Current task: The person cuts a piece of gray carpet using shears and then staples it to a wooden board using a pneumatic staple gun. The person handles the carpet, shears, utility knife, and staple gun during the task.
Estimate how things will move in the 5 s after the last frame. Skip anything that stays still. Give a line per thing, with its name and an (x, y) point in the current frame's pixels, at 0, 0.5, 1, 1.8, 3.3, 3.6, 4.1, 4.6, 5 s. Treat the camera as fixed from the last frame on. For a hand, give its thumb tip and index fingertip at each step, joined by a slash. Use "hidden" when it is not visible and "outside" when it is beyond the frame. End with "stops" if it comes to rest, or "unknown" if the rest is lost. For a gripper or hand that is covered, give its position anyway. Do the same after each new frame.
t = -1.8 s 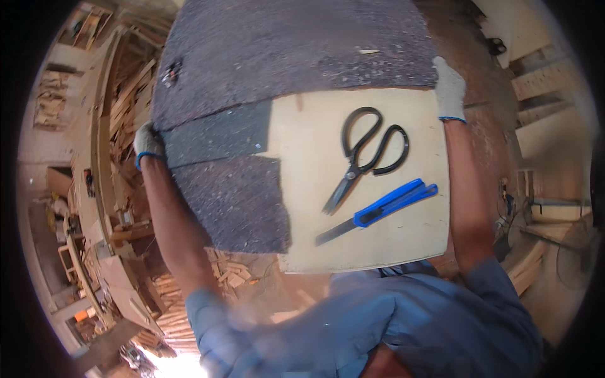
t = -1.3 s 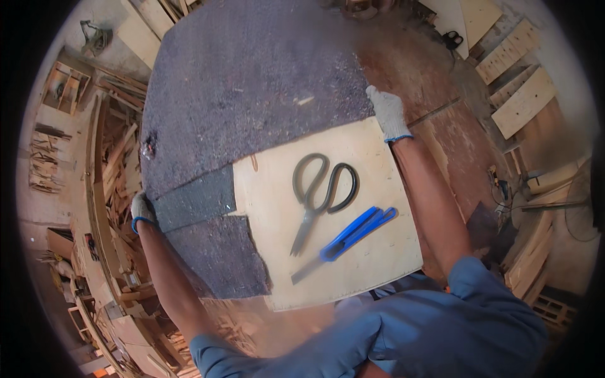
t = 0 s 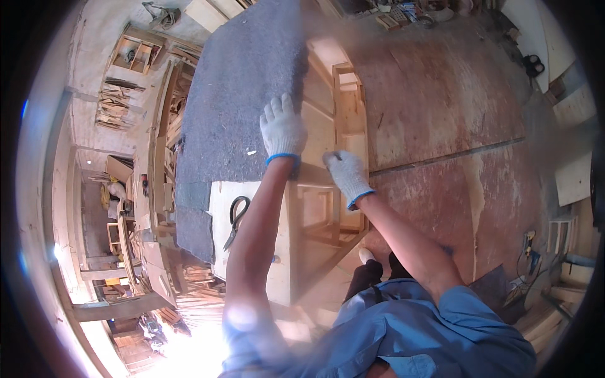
green air hose: hidden hidden hidden hidden (408, 334) (408, 334) (408, 334) (457, 322) (481, 307)
left hand: (295, 117)/(282, 96) (299, 121)/(286, 100) (303, 121)/(287, 100) (387, 154)/(370, 142) (467, 283)/(468, 278) (466, 278)/(467, 274) (455, 271)/(452, 271) (475, 281)/(469, 284) (488, 291)/(486, 293)
right hand: (324, 154)/(325, 162) (291, 69)/(305, 61) (305, 84)/(309, 92) (435, 127)/(440, 129) (449, 258)/(452, 254) (438, 283)/(438, 280) (392, 235)/(394, 229) (449, 295)/(445, 293) (468, 287)/(464, 286)

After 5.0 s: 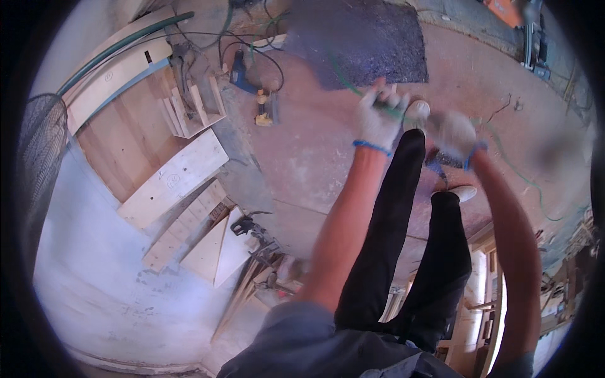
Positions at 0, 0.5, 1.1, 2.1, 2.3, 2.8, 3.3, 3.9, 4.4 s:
yellow pneumatic staple gun: (263, 108) (333, 108) (540, 156) (377, 252) (380, 297) (412, 334) (437, 341) (437, 336) (416, 325)
green air hose: (416, 120) (385, 282) hidden outside outside outside outside outside outside
left hand: (370, 86)/(377, 84) (257, 129)/(261, 132) (383, 376)/(387, 368) outside/(415, 373) outside/(443, 377) outside (451, 373)/outside (450, 377)/outside (421, 372)/(420, 374)
right hand: (427, 132)/(431, 126) (479, 265)/(482, 273) (511, 258)/(498, 248) (389, 285)/(387, 284) (385, 328)/(384, 325) (409, 372)/(409, 369) (431, 377)/(433, 374) (432, 373)/(433, 370) (410, 360)/(411, 357)

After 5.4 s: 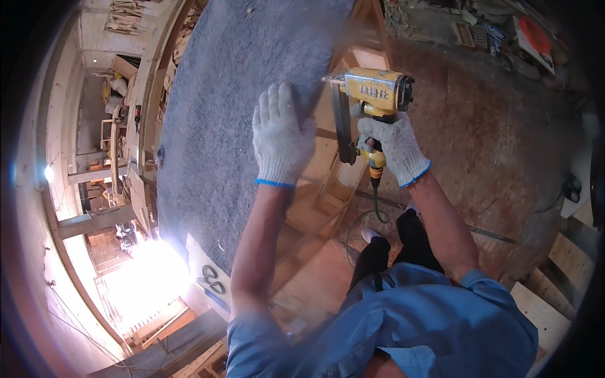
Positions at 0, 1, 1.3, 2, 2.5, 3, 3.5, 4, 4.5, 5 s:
yellow pneumatic staple gun: (371, 102) (363, 134) (361, 152) (344, 182) (327, 207) (316, 236) (306, 257) stops
green air hose: (378, 210) (366, 223) (366, 233) (346, 266) (337, 284) (326, 299) (323, 309) hidden hidden hidden
left hand: (304, 119)/(282, 83) (288, 172)/(263, 141) (288, 169)/(259, 139) (272, 214)/(245, 193) (262, 224)/(237, 200) (219, 277)/(213, 263) (215, 276)/(213, 262) (217, 277)/(216, 264) (216, 279)/(216, 267) (217, 282)/(218, 272)
right hand: (359, 123)/(355, 113) (353, 152)/(349, 143) (346, 172)/(343, 153) (333, 202)/(329, 187) (317, 228)/(314, 214) (309, 252)/(306, 239) (300, 273)/(297, 260) (304, 275)/(300, 259) (307, 271)/(303, 257) (306, 272)/(304, 266)

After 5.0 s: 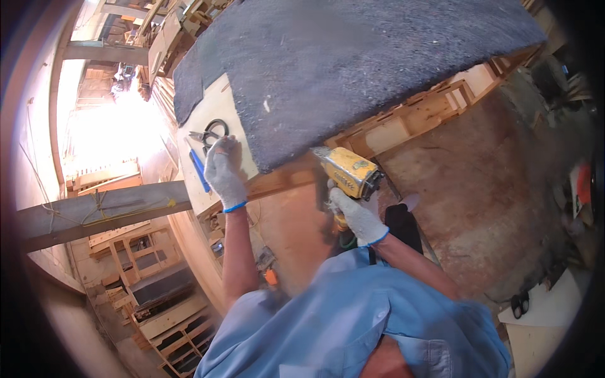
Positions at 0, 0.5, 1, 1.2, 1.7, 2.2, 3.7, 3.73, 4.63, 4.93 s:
yellow pneumatic staple gun: (346, 180) (440, 165) (508, 182) (514, 176) (555, 125) hidden (523, 57) (521, 55) (453, 78) (421, 90)
green air hose: hidden (408, 251) (441, 244) (448, 232) (516, 209) (574, 170) (534, 132) (532, 132) (480, 135) (484, 150)
left hand: (216, 149)/(224, 139) (389, 122)/(400, 81) (484, 67)/(499, 40) (499, 62)/(513, 40) (524, 53)/(533, 36) (516, 56)/(522, 37) (435, 111)/(444, 70) (431, 113)/(440, 72) (323, 166)/(312, 130) (300, 175)/(282, 147)
right hand: (331, 194)/(331, 186) (431, 171)/(428, 173) (501, 180)/(497, 182) (507, 174)/(503, 178) (551, 130)/(546, 127) unknown

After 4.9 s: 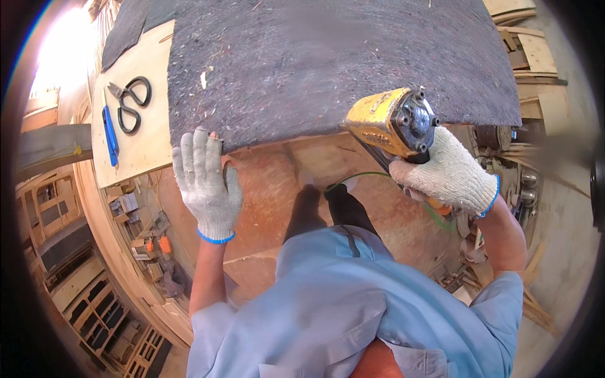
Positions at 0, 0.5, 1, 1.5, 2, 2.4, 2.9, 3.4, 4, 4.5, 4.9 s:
yellow pneumatic staple gun: (393, 130) (319, 124) (241, 125) (248, 98) (328, 71) (350, 64) (225, 112) (142, 164) (168, 178) (161, 212) (169, 232)
green air hose: (430, 212) (401, 219) (354, 218) (364, 225) (393, 210) (382, 213) (195, 257) (143, 264) (135, 250) (116, 206) (117, 192)
blue utility knife: (110, 132) (110, 132) (110, 132) (110, 132) (110, 132) (108, 107) (119, 112) stops
left hand: (222, 165)/(213, 133) (178, 171)/(158, 148) (176, 172)/(156, 151) (176, 172)/(165, 152) (181, 108)/(167, 82) (137, 120)/(126, 109) (113, 136)/(111, 120) (106, 126)/(114, 114) (104, 152)/(114, 146) (120, 63)/(130, 47) outside
right hand: (395, 168)/(391, 157) (324, 169)/(334, 162) (252, 172)/(266, 156) (253, 130)/(264, 131) (337, 75)/(318, 87) (362, 61)/(338, 75) (232, 117)/(219, 119) (142, 168)/(141, 165) (167, 183)/(169, 181) (159, 219)/(164, 202) (167, 242)/(174, 229)

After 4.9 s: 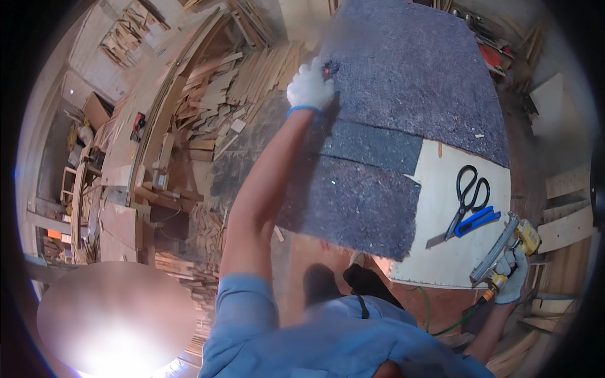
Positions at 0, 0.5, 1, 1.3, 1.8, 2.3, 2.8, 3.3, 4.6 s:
yellow pneumatic staple gun: (512, 248) (515, 275) (522, 272) (517, 266) (518, 268) (516, 272) (516, 275) (514, 277) (516, 271)
green air hose: (449, 328) (454, 335) (442, 336) (433, 334) (434, 335) (431, 340) stops
left hand: (329, 82)/(318, 63) (290, 103)/(292, 101) (281, 159)/(274, 141) (309, 132)/(306, 116) (337, 72)/(337, 66) (313, 68)/(314, 63) (294, 83)/(293, 82) (311, 89)/(314, 88) (309, 146)/(315, 135)
right hand: (519, 249)/(512, 241) (519, 249)/(514, 241) (531, 267)/(528, 263) (526, 261)/(521, 262) (526, 265)/(521, 259) (524, 267)/(518, 268) (525, 271)/(519, 270) (524, 269)/(519, 269) (525, 267)/(521, 264)

